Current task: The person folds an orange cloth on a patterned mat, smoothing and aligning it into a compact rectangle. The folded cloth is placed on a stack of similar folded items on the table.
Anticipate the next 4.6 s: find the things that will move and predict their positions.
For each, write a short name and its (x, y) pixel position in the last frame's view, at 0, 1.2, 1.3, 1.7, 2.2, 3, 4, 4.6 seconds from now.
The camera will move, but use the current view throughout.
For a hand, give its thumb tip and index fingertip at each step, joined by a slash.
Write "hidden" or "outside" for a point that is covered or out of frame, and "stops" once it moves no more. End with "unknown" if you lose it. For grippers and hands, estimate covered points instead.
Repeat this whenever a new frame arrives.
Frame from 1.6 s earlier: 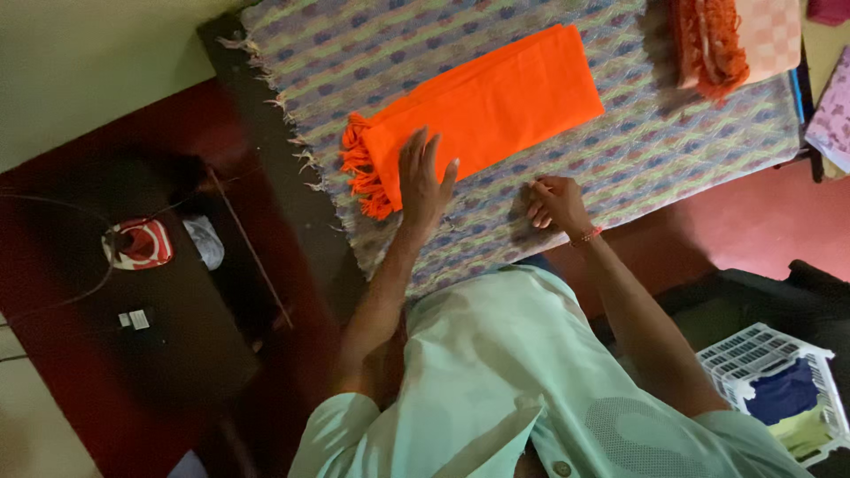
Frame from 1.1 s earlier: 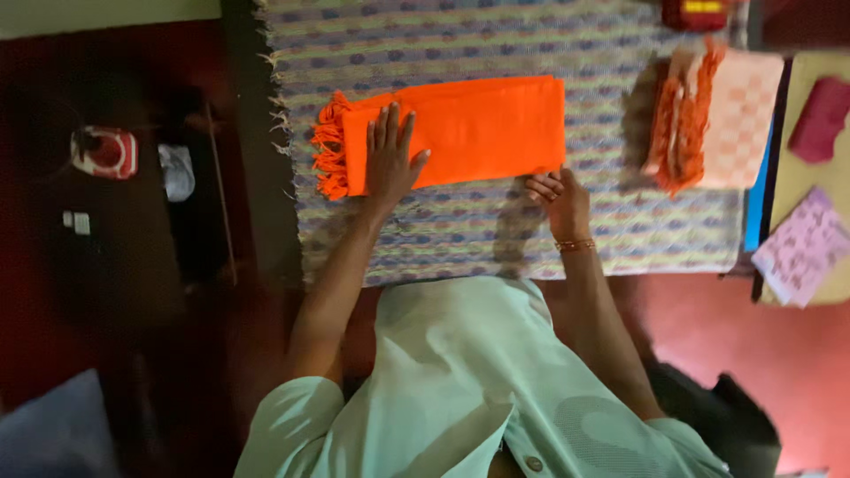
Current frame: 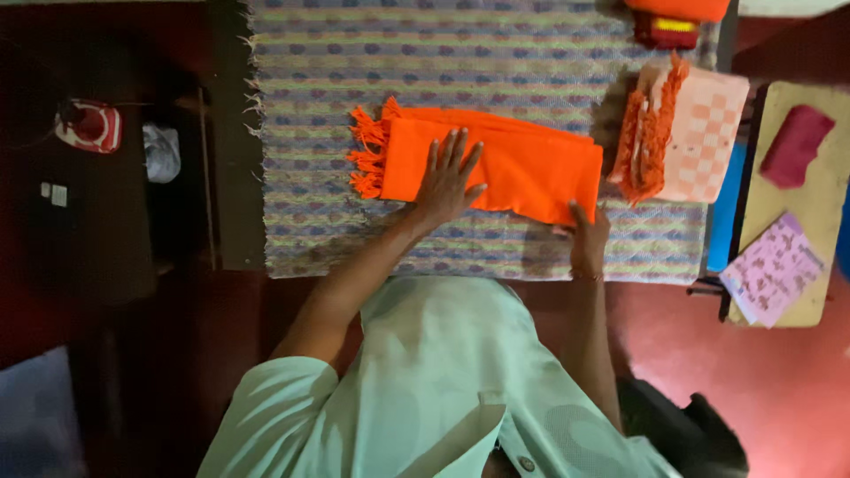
orange fringed cloth: (489, 163) (440, 157) (433, 158) (427, 155) (427, 156) (443, 177) (618, 233) (694, 136)
left hand: (482, 188)/(476, 143) (399, 149)/(405, 138) (399, 148)/(403, 140) (381, 143)/(363, 110) (410, 170)/(390, 133) (407, 183)/(391, 149) (416, 190)/(413, 157) (415, 186)/(412, 161)
right hand: (575, 205)/(570, 202) (398, 209)/(408, 193) (432, 198)/(445, 187) (473, 197)/(484, 193) (470, 168)/(467, 182) (467, 185)/(461, 171) (635, 269)/(649, 245) (632, 207)/(626, 202)

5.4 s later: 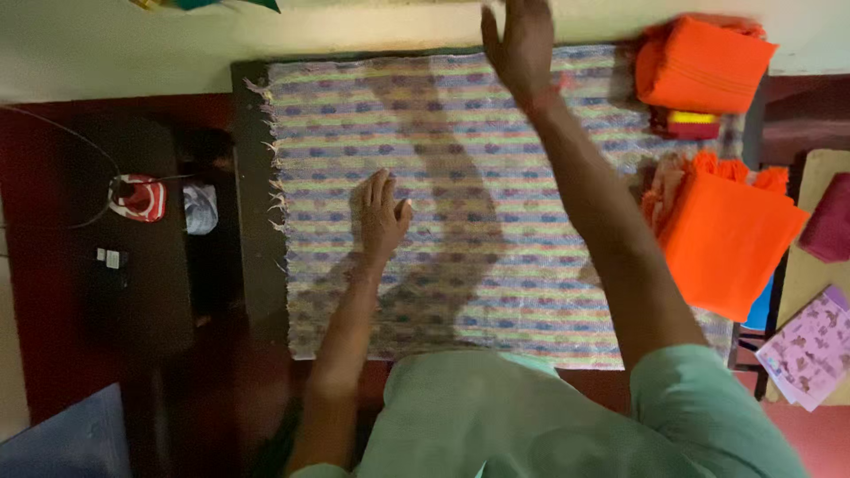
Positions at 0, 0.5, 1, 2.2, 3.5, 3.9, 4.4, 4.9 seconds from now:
orange fringed cloth with printed text: (704, 64) (704, 64) (704, 64) (669, 66) (469, 225) (458, 234) (472, 252) (472, 256)
left hand: (408, 200)/(392, 177) (409, 199)/(395, 179) (408, 199)/(394, 178) (414, 290)/(411, 283) (413, 242)/(436, 238) (410, 247)/(438, 238) (418, 247)/(433, 243) (455, 272)/(464, 255)

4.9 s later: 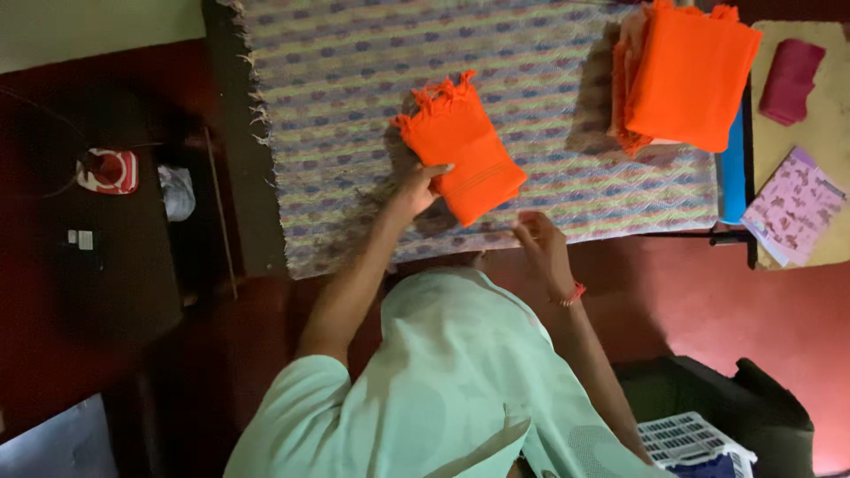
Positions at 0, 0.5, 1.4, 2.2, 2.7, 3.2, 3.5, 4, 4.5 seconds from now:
orange fringed cloth with printed text: (461, 151) (483, 186) (492, 139) (491, 140) (470, 146) (476, 146) (452, 149) (451, 151) (462, 131)
left hand: (447, 163)/(453, 151) (463, 193)/(463, 166) (417, 178)/(422, 182) (399, 171)/(419, 183) (365, 153)/(410, 161) (431, 195)/(420, 158) (366, 134)/(362, 142) (396, 168)/(384, 144) (346, 106)/(347, 87)
right hand: (521, 224)/(519, 219) (551, 167)/(511, 166) (536, 196)/(525, 194) (494, 179)/(501, 186) (409, 222)/(411, 210) (469, 204)/(474, 199) (520, 199)/(520, 198) (533, 169)/(526, 179) (585, 162)/(598, 155)

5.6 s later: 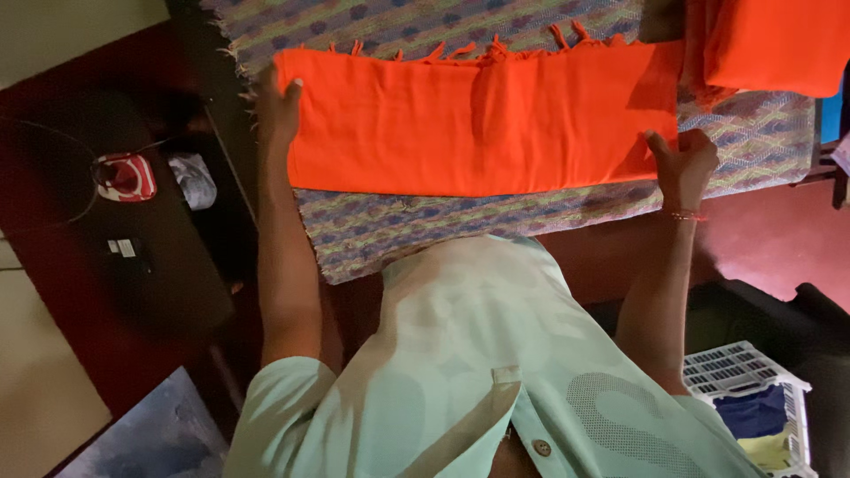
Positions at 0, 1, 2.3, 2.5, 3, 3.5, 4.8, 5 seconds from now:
orange fringed cloth with printed text: (481, 119) (491, 4) outside outside outside (430, 39) (441, 133) (445, 110)
left hand: (303, 79)/(279, 64) outside outside outside outside (242, 121)/(248, 108) (375, 200)/(355, 172) (371, 203)/(348, 175)
right hand: (650, 135)/(674, 145) (759, 3)/outside outside outside outside (629, 100)/(613, 89) (555, 181)/(581, 155) (582, 162)/(597, 155)

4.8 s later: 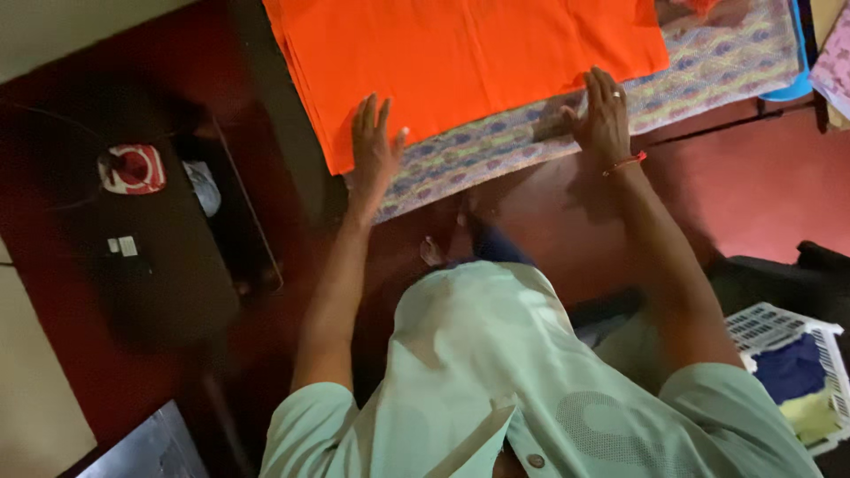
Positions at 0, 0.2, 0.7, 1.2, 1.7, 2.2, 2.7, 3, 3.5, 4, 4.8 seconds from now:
orange fringed cloth with printed text: (465, 60) (462, 52) (457, 58) (449, 70) (451, 84) (449, 81) (458, 41) (469, 45) (485, 118) (482, 128) (476, 164)
left hand: (404, 129)/(386, 99) (398, 139)/(377, 109) (421, 45)/(395, 6) (379, 18)/outside outside outside (310, 36)/(307, 27) (337, 114)/(334, 98) (389, 222)/(389, 208) (399, 267)/(394, 262) (404, 324)/(405, 322)
right hand: (570, 109)/(593, 77) (591, 93)/(603, 85) (531, 33)/outside (528, 4)/outside outside outside outside (691, 6)/(682, 0) (713, 156)/(713, 137) (723, 179)/(724, 171) (679, 230)/(681, 229)

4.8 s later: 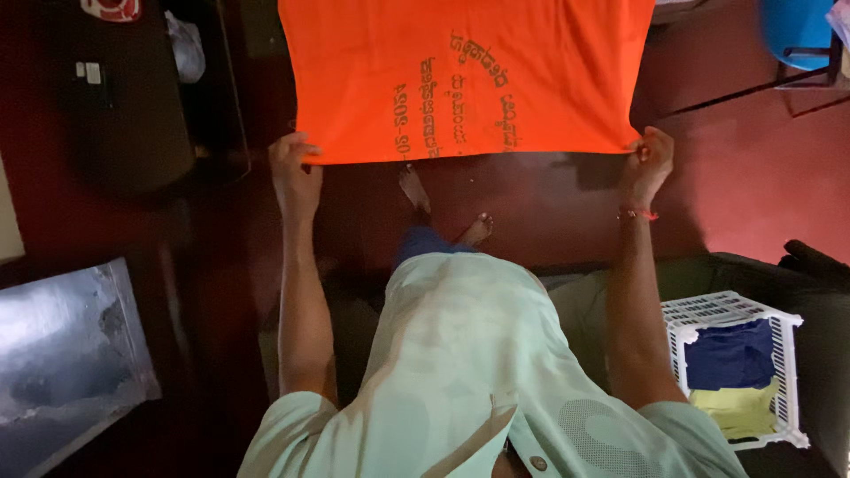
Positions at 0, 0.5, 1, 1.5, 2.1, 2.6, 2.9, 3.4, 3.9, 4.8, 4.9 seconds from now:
orange fringed cloth with printed text: (465, 73) (470, 66) (466, 12) (466, 12) (466, 12) (465, 1) outside outside outside outside outside
left hand: (319, 161)/(318, 156) (336, 169)/(338, 164) (374, 139)/(370, 135) (422, 46)/(419, 46) outside outside outside outside outside outside outside
right hand: (640, 141)/(640, 138) (603, 148)/(601, 152) (595, 126)/(596, 119) (555, 73)/(558, 70) outside outside outside outside outside outside outside

